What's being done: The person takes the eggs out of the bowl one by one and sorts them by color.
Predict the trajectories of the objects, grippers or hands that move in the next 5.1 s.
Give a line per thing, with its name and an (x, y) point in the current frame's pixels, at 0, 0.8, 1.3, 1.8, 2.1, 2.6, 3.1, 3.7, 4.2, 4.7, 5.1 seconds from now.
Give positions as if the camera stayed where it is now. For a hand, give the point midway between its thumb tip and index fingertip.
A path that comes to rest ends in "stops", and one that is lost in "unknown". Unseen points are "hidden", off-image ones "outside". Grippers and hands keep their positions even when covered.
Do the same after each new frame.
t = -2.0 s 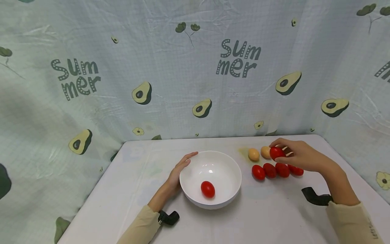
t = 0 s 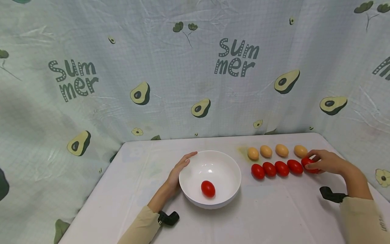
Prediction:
right hand: (303, 163) (304, 165) (303, 160) (289, 148) (280, 145) (270, 144) (257, 147) (226, 159) (203, 176) (199, 183) (200, 190)

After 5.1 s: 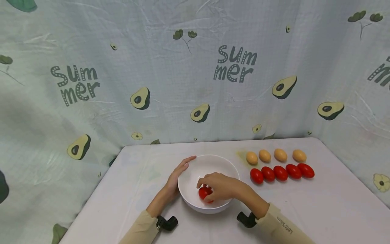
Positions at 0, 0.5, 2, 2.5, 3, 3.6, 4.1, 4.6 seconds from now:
red egg: (206, 195) (205, 193) (219, 174) (228, 167) (237, 164) (268, 158) (291, 158) (313, 159)
right hand: (199, 196) (200, 197) (211, 178) (220, 171) (229, 166) (260, 160) (283, 159) (305, 158)

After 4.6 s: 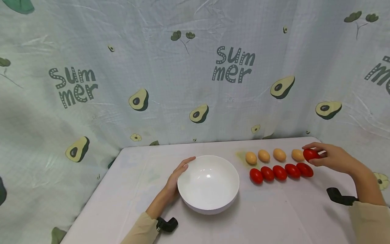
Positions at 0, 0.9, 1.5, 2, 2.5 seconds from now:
red egg: (311, 156) (318, 166) (313, 167) stops
right hand: (303, 155) (313, 165) (311, 166) (310, 168) unknown

